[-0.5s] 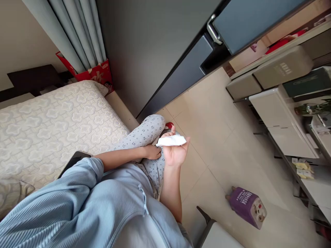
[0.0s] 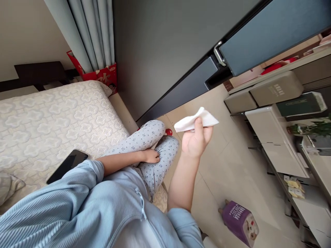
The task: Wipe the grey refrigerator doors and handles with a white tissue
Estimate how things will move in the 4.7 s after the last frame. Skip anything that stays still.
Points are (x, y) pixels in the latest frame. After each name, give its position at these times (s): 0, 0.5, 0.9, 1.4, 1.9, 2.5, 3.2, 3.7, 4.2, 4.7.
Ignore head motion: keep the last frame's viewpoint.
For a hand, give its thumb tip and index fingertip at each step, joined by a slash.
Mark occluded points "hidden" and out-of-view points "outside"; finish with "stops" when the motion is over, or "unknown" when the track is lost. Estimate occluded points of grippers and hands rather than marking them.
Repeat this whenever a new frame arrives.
white tissue: (195, 121) (189, 105) (168, 110) (179, 92) (154, 114) (171, 96) (179, 91) (154, 108) (150, 112) (190, 80)
right hand: (199, 118)/(201, 116) (189, 99)/(192, 103) (170, 112)/(167, 111) (188, 89)/(178, 92) (157, 111)/(153, 115) (173, 91)/(170, 98) (180, 91)/(179, 89) (155, 108)/(154, 106) (152, 110)/(151, 109) (193, 80)/(193, 72)

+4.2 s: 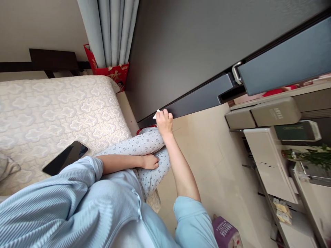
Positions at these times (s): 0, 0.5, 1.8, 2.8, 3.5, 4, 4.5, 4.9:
white tissue: (157, 115) (203, 91) (215, 108) (231, 98) (242, 96) (252, 91) (247, 93) (244, 95)
right hand: (159, 113)/(158, 113) (208, 92)/(207, 84) (225, 113)/(220, 95) (233, 105)/(235, 88) (248, 103)/(255, 83) (257, 92)/(259, 84) unknown

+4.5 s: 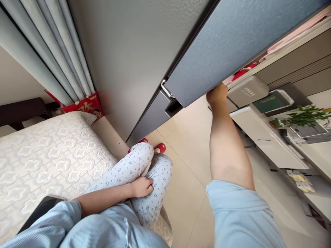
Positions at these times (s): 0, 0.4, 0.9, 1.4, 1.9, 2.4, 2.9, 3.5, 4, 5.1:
white tissue: (203, 93) (200, 96) (184, 104) (168, 113) (181, 103) hidden hidden hidden hidden (183, 101)

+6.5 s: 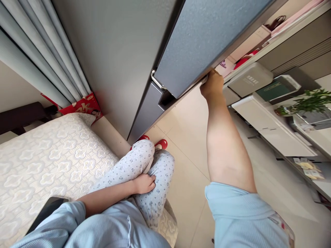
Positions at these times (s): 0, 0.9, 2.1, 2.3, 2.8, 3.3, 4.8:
white tissue: (204, 80) (173, 99) hidden hidden hidden hidden hidden
right hand: (207, 84)/(207, 72) (178, 106)/(172, 92) (193, 88)/(197, 74) (198, 84)/(201, 73) (202, 82)/(206, 70) (193, 90)/(195, 75) (193, 97)/(193, 79)

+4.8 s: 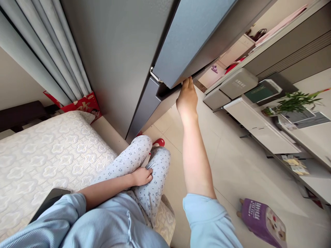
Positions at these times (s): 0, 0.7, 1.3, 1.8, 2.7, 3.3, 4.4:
right hand: (185, 93)/(185, 78) (190, 87)/(193, 73) (190, 88)/(189, 75) (176, 98)/(175, 84) (185, 90)/(185, 77) (191, 81)/(194, 72) (179, 94)/(177, 83)

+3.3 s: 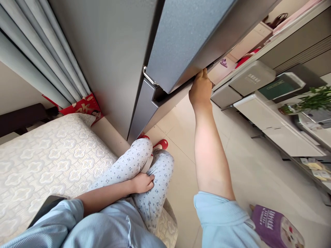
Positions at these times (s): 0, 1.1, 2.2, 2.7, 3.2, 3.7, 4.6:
right hand: (195, 80)/(199, 69) (181, 97)/(178, 83) (193, 86)/(193, 73) (196, 78)/(199, 70) (194, 89)/(194, 72) (178, 100)/(174, 85) (186, 91)/(185, 77)

